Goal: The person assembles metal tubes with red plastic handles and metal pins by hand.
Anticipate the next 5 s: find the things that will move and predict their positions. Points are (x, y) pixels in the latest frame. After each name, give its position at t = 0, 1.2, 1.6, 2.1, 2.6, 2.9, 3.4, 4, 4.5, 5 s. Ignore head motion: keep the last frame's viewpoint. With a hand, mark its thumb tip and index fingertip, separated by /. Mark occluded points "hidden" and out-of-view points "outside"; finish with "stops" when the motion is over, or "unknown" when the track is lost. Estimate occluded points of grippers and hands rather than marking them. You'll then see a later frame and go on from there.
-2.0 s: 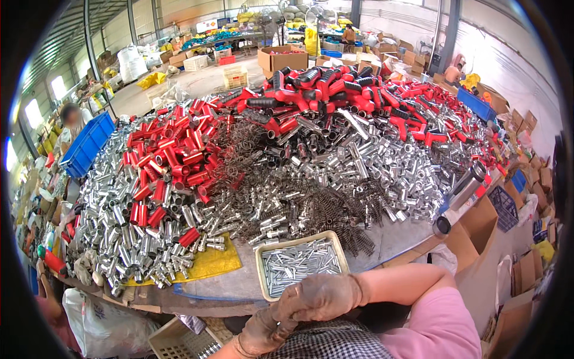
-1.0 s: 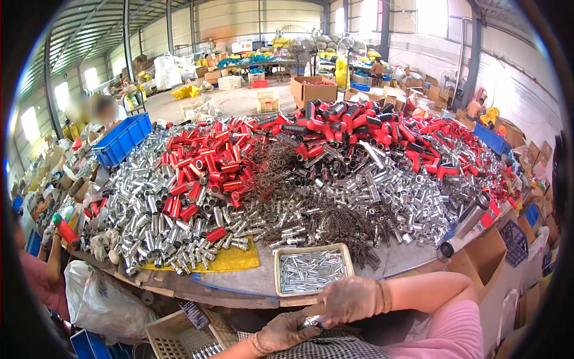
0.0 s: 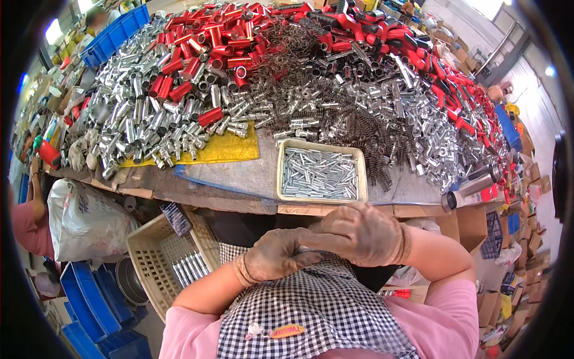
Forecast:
chrome tube tool with red handle: (305, 250) hidden hidden (312, 242) (329, 259) (298, 277) (278, 269) (342, 253) stops
left hand: (319, 259)/(322, 236) (324, 252)/(327, 238) (310, 253)/(310, 233) (319, 260)/(318, 249) (327, 277)/(334, 248) (320, 289)/(332, 258) (288, 291)/(265, 283) (329, 238)/(335, 244) (329, 246)/(334, 239) (333, 245)/(339, 241)
right hand: (318, 263)/(306, 218) (336, 228)/(326, 216) (327, 225)/(307, 202) (324, 252)/(321, 222) (328, 274)/(314, 255) (288, 302)/(274, 282) (308, 278)/(302, 234) (341, 261)/(338, 254) (330, 253)/(324, 247) (333, 257)/(328, 250)

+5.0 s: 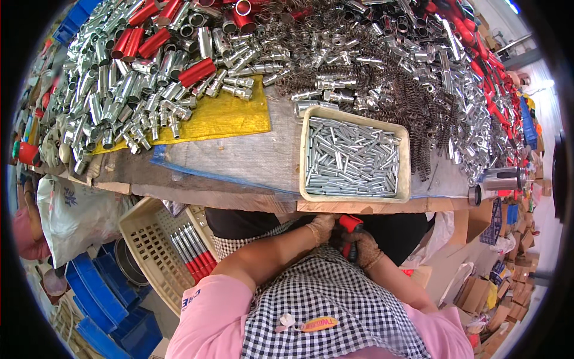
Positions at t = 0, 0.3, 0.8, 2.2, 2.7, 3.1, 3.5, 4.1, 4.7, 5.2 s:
chrome tube tool with red handle: (348, 226) hidden hidden (323, 253) (208, 285) (188, 257) (216, 223) (226, 211) hidden hidden
left hand: (342, 217)/(348, 212) (319, 221)/(318, 205) (323, 228)/(320, 214) (246, 220)/(259, 231) (171, 301)/(165, 293) (215, 287)/(214, 284) (226, 245)/(226, 246) (234, 224)/(228, 223) (210, 246)/(207, 244) (198, 56)/(189, 57)
right hand: (345, 237)/(338, 226) (308, 205)/(316, 190) (306, 203)/(301, 199) (374, 264)/(358, 239) (218, 277)/(220, 283) (237, 305)/(226, 296) (283, 245)/(286, 237) (313, 250)/(310, 236) (298, 259)/(293, 241) (350, 258)/(346, 240)

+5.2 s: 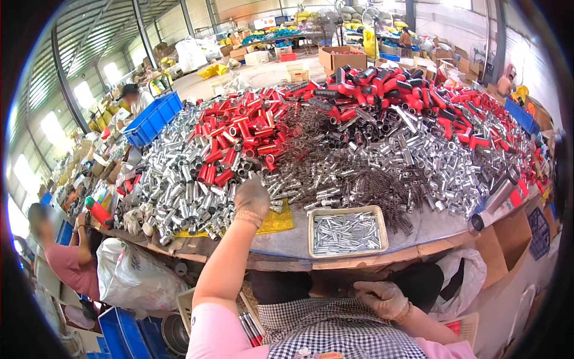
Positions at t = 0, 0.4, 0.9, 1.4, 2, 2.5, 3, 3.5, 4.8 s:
stainless steel thermos: (500, 193) (500, 193) (504, 186) (521, 187) (519, 244) (530, 236) hidden hidden (539, 241)
left hand: (263, 185)/(258, 185) (259, 172)/(248, 165) (250, 192)/(247, 181) (269, 201)/(256, 188) (301, 214)/(289, 205) (300, 221)/(285, 213) (298, 222)/(284, 216) (301, 221)/(289, 216) (306, 218)/(296, 207)
right hand: (361, 297)/(358, 286) (455, 239)/(462, 226) (499, 175)/(522, 183) (508, 188)/(522, 183) (517, 235)/(518, 217) (526, 236)/(537, 205) unknown

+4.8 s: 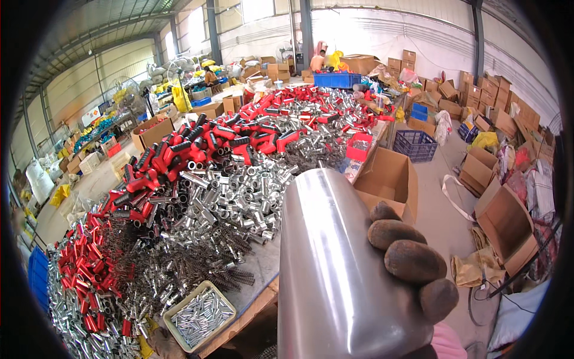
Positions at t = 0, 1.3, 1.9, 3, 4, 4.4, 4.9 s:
stainless steel thermos: (341, 269) (349, 154) (326, 176) stops
short chrome nozzle tube: hidden (150, 331) (178, 338) (216, 322) (188, 357) outside outside
left hand: (167, 324)/(157, 318) (163, 333)/(144, 333) (184, 340)/(179, 328) (223, 317)/(217, 318) (185, 347)/(183, 346) (189, 353)/(184, 353) (191, 354)/(185, 353)
right hand: (470, 220)/(422, 160) (341, 157)/(351, 148) (218, 349)/(197, 337) (303, 276)/(299, 269) (257, 325)/(256, 319) (198, 288)/(195, 282) (185, 284)/(181, 278)

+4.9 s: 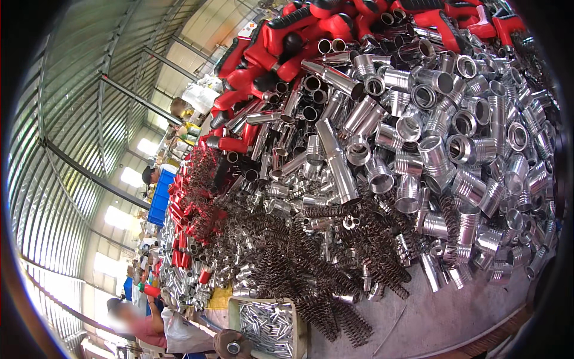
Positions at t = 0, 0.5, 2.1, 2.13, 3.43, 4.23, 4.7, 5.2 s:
short chrome nozzle tube: (233, 348) (236, 352) (240, 336) (245, 336) (221, 356) outside outside outside
bunch of steel piston rods: hidden hidden outside (273, 351) (243, 299) stops
left hand: (246, 337)/(237, 336) (246, 343)/(237, 341) (248, 341)/(240, 332) (252, 339)/(243, 331) outside/(237, 357) (206, 354)/(220, 345) outside outside
right hand: (320, 224)/(320, 213) (318, 241)/(317, 230) outside outside/(281, 349) outside outside outside outside

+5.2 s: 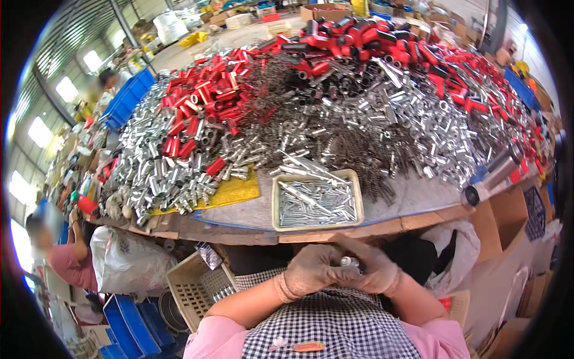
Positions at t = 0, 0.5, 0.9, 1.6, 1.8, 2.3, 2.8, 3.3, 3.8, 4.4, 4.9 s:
short chrome nozzle tube: (348, 263) (372, 222) (386, 193) (342, 218) (319, 230) (345, 238) (398, 182) (380, 198) hidden hidden hidden
steel piston rod: (372, 245) (396, 225) (411, 209) (374, 226) (357, 233) (368, 242) (410, 200) (402, 213) hidden hidden hidden
chrome outer sleeve tube: hidden hidden hidden hidden hidden hidden (384, 101) (341, 164) (320, 271) (340, 256) (354, 248)
left hand: (357, 273)/(348, 271) (282, 213)/(279, 213) (264, 183)/(253, 175) (218, 162)/(217, 164) (273, 222)/(272, 207) (342, 252)/(353, 229) (369, 114)/(377, 99) (323, 155)/(326, 152) (301, 251)/(316, 261) (336, 235)/(330, 233) (339, 223)/(333, 206)
right hand: (347, 271)/(353, 227) (442, 183)/(446, 170) (412, 213)/(410, 192) (364, 236)/(363, 217) (350, 243)/(348, 225) (356, 253)/(358, 205) (403, 200)/(404, 193) (396, 218)/(398, 203) (331, 286)/(339, 236) (345, 270)/(347, 251) (360, 261)/(366, 246)

